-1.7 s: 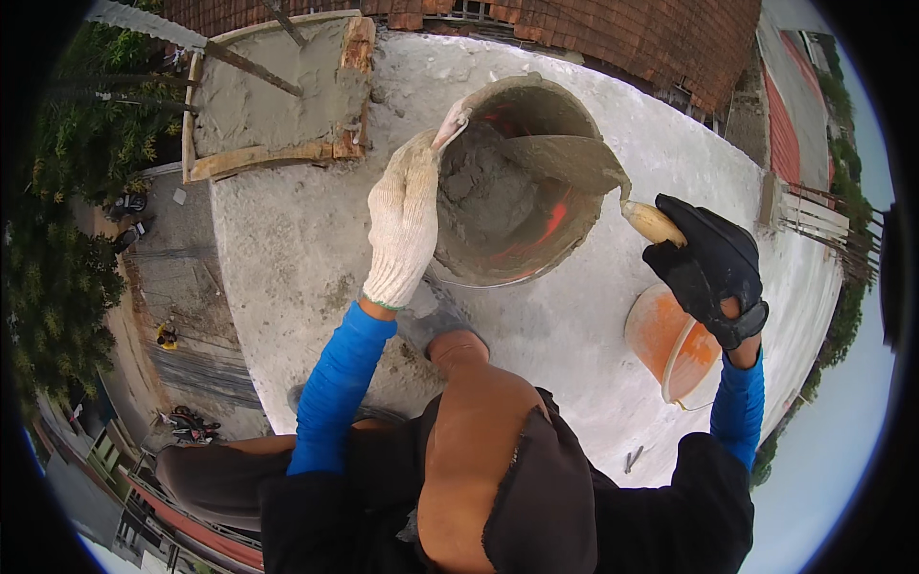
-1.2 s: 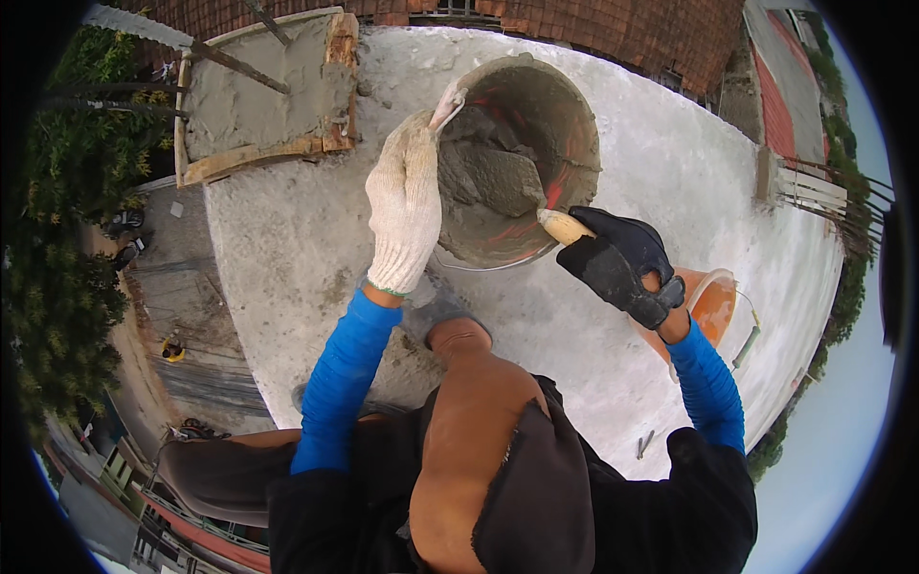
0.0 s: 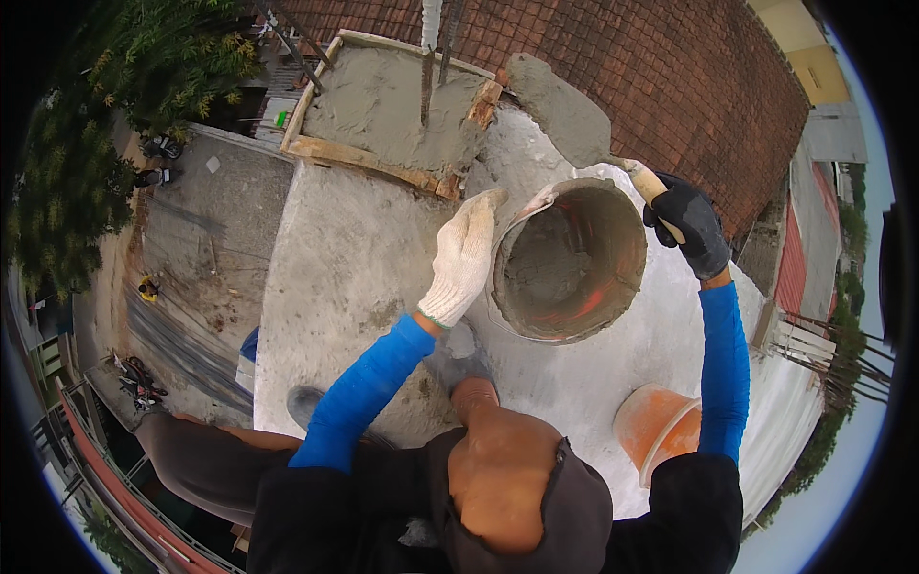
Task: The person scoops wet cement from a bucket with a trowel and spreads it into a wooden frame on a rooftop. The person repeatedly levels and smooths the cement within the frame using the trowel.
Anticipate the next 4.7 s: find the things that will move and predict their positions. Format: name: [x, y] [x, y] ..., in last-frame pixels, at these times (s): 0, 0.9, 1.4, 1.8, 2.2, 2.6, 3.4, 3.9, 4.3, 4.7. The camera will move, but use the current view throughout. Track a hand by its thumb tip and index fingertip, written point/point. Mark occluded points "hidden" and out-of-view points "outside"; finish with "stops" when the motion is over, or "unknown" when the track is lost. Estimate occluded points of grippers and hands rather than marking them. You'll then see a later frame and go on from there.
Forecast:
trowel with wooden handle: [582, 132] [458, 46] [513, 73] [497, 70] [534, 93] [626, 127] [613, 277] [574, 291] [607, 291] [621, 217]
left hand: [486, 205]/[499, 195] [478, 229]/[485, 216] [488, 231]/[492, 217] [496, 236]/[503, 223] [499, 231]/[508, 215] [507, 231]/[512, 213] [526, 221]/[528, 205] [519, 216]/[522, 203] stops
right hand: [656, 202]/[640, 178] [545, 95]/[539, 70] [578, 84]/[575, 76] [567, 80]/[564, 73] [621, 123]/[617, 107] [702, 222]/[699, 192] [647, 332]/[647, 300] [627, 342]/[625, 310] [659, 356]/[655, 327] [683, 287]/[669, 264]

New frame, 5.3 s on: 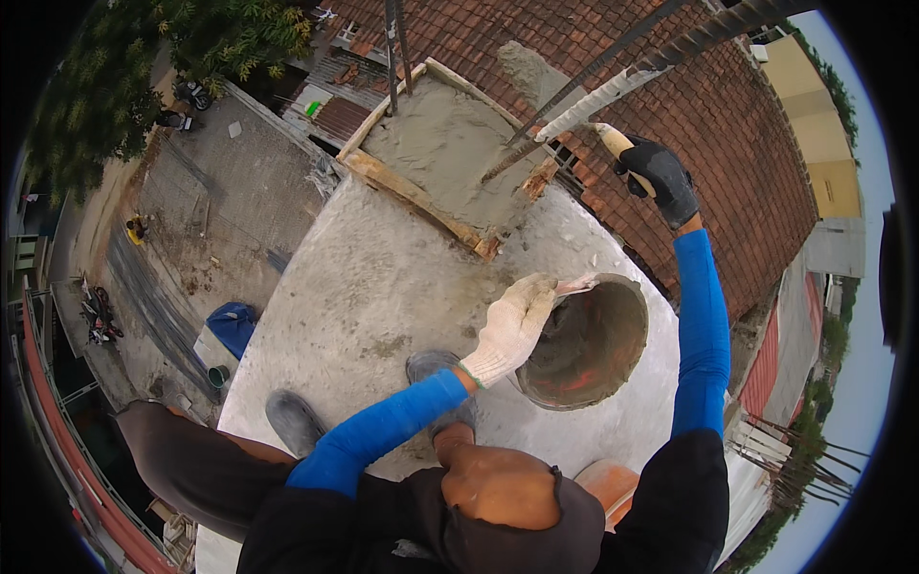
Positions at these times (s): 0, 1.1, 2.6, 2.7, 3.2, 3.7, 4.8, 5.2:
trowel with wooden handle: [560, 95] [508, 88] [531, 109] [535, 104] [596, 168] [650, 335] [578, 370] [604, 357]
left hand: [547, 296]/[550, 282] [549, 298]/[551, 288] [549, 295]/[549, 283] [549, 295]/[550, 281] [546, 294]/[548, 281] [542, 286]/[543, 277] [539, 283]/[541, 275] [518, 270]/[535, 271]
right hand: [628, 159]/[616, 141] [564, 132]/[565, 121] [605, 135]/[600, 124] [605, 130]/[599, 116] [661, 193]/[659, 185] [711, 401]/[720, 374] [610, 437]/[612, 415] [642, 433]/[634, 411]

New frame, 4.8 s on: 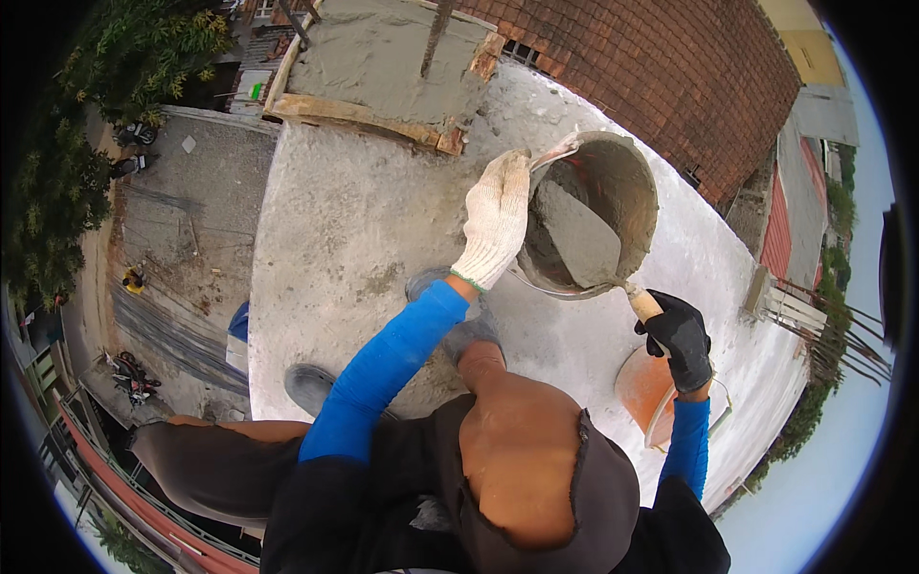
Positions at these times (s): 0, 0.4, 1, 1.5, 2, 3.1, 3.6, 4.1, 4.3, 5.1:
trowel with wooden handle: [592, 253] [616, 230] [335, 80] [353, 83] [364, 62] [355, 58] [357, 35] [371, 43] [379, 55] [367, 46]
cement-coated bucket: [586, 214] [547, 222] stops
left hand: [519, 163]/[520, 157] [491, 156]/[512, 155] [390, 172]/[429, 160] [383, 176]/[432, 158] [380, 190]/[418, 176] [345, 198]/[381, 181] stops
right hand: [645, 320]/[641, 295] [679, 310]/[664, 286] [410, 124]/[403, 80] [416, 110]/[427, 98] [396, 94]/[410, 106] [388, 102]/[401, 111] [390, 75]/[404, 79] [408, 93]/[414, 79] [432, 128]/[430, 110] [451, 113]/[464, 112]

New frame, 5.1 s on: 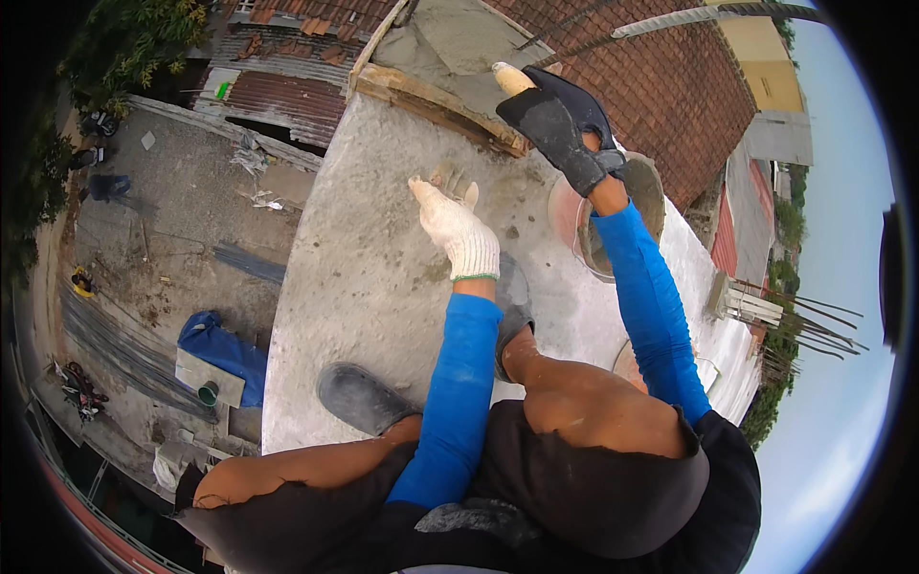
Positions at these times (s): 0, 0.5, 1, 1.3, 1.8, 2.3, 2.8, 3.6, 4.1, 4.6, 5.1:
trowel with wooden handle: [471, 43] [467, 65] [448, 86] [432, 86] [455, 75] [453, 88] [459, 96] [471, 110] [521, 167] [517, 149] [537, 154]
left hand: [407, 183]/[433, 172] [406, 183]/[432, 175] [405, 187]/[436, 174] [410, 186]/[440, 175] [413, 185]/[441, 175] [418, 185]/[446, 175] [410, 189]/[435, 180] [395, 193]/[419, 179] [379, 196]/[405, 179] [354, 196]/[385, 173] [356, 194]/[385, 172]
right hand: [542, 120]/[542, 121] [517, 112]/[511, 126] [505, 145]/[500, 147] [503, 141]/[492, 136] [530, 130]/[519, 118] [540, 146]/[529, 123] [525, 149]/[514, 142] [544, 206]/[538, 192] [519, 283]/[515, 277] [524, 255]/[519, 254] [537, 257]/[532, 260]

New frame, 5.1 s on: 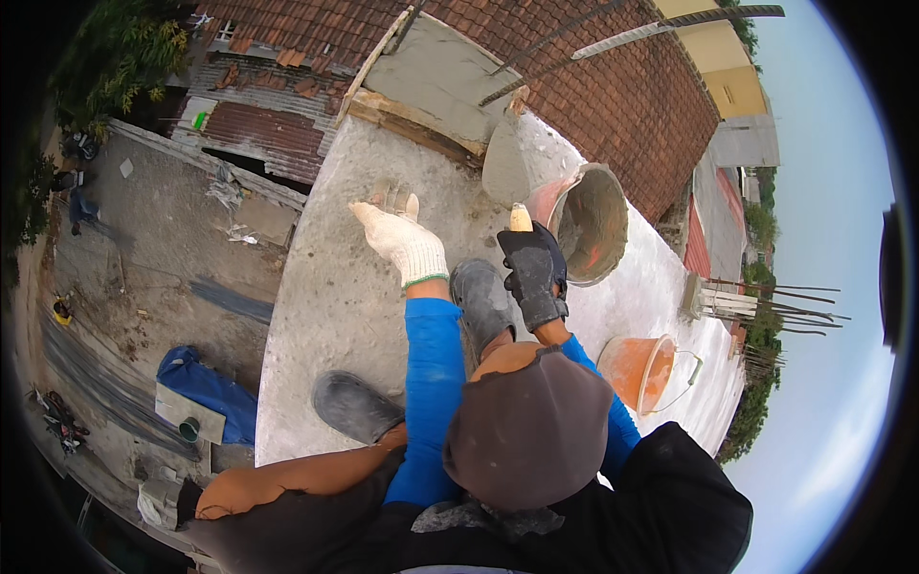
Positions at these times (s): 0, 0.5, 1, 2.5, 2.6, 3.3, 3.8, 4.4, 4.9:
trowel with wooden handle: [508, 172] [521, 149] [511, 134] [409, 106] [413, 103] [417, 131] [439, 114] [439, 77] [442, 72]
right hand: [513, 268]/[509, 271] [528, 220]/[526, 224] [529, 184]/[527, 188] [447, 160]/[450, 171] [452, 158]/[453, 166] [489, 194]/[482, 188] [494, 179]/[486, 172] [490, 146]/[483, 138] [493, 111]/[493, 105]

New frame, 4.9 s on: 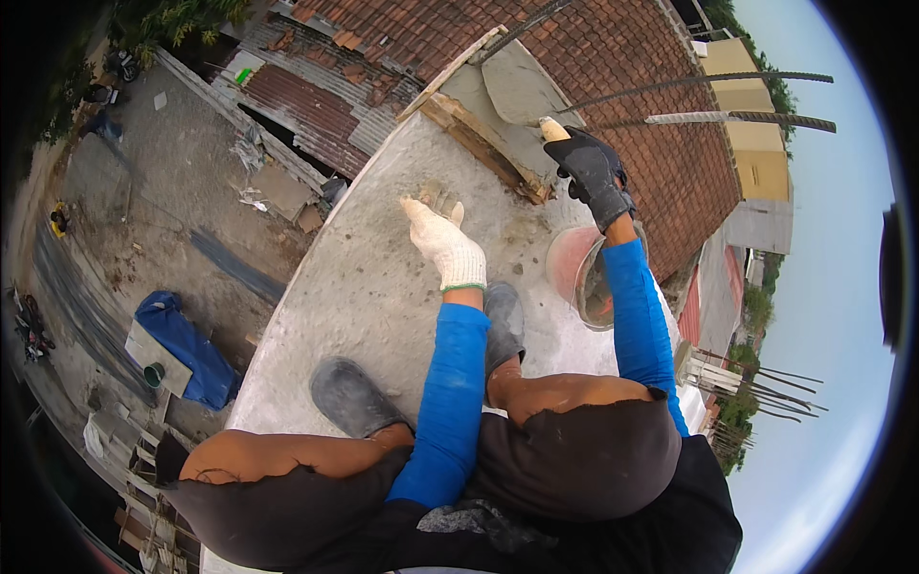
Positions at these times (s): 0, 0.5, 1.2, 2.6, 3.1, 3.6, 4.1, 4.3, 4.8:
trowel with wooden handle: [520, 98] [520, 115] [468, 85] [604, 259] [629, 290] [627, 273] [590, 294] [594, 302] [622, 301]
cement-coated bucket: [592, 276] [592, 276] [592, 276] [592, 276] [592, 276] [654, 270] [639, 270] [630, 272] [606, 270]
left hand: [400, 200]/[419, 192] [396, 200]/[423, 187] [367, 208]/[393, 189] [403, 188]/[431, 178] [558, 211]/[554, 212] [583, 245]/[566, 233] [582, 237]/[571, 224] [582, 238]/[573, 227] [560, 215]/[563, 217]
right hand: [559, 147]/[557, 141] [557, 165]/[554, 165] [469, 119]/[462, 126] [620, 352]/[631, 329] [638, 345]/[650, 325] [637, 315]/[645, 294] [614, 347]/[617, 324] [625, 358]/[620, 344] [651, 367]/[638, 349]

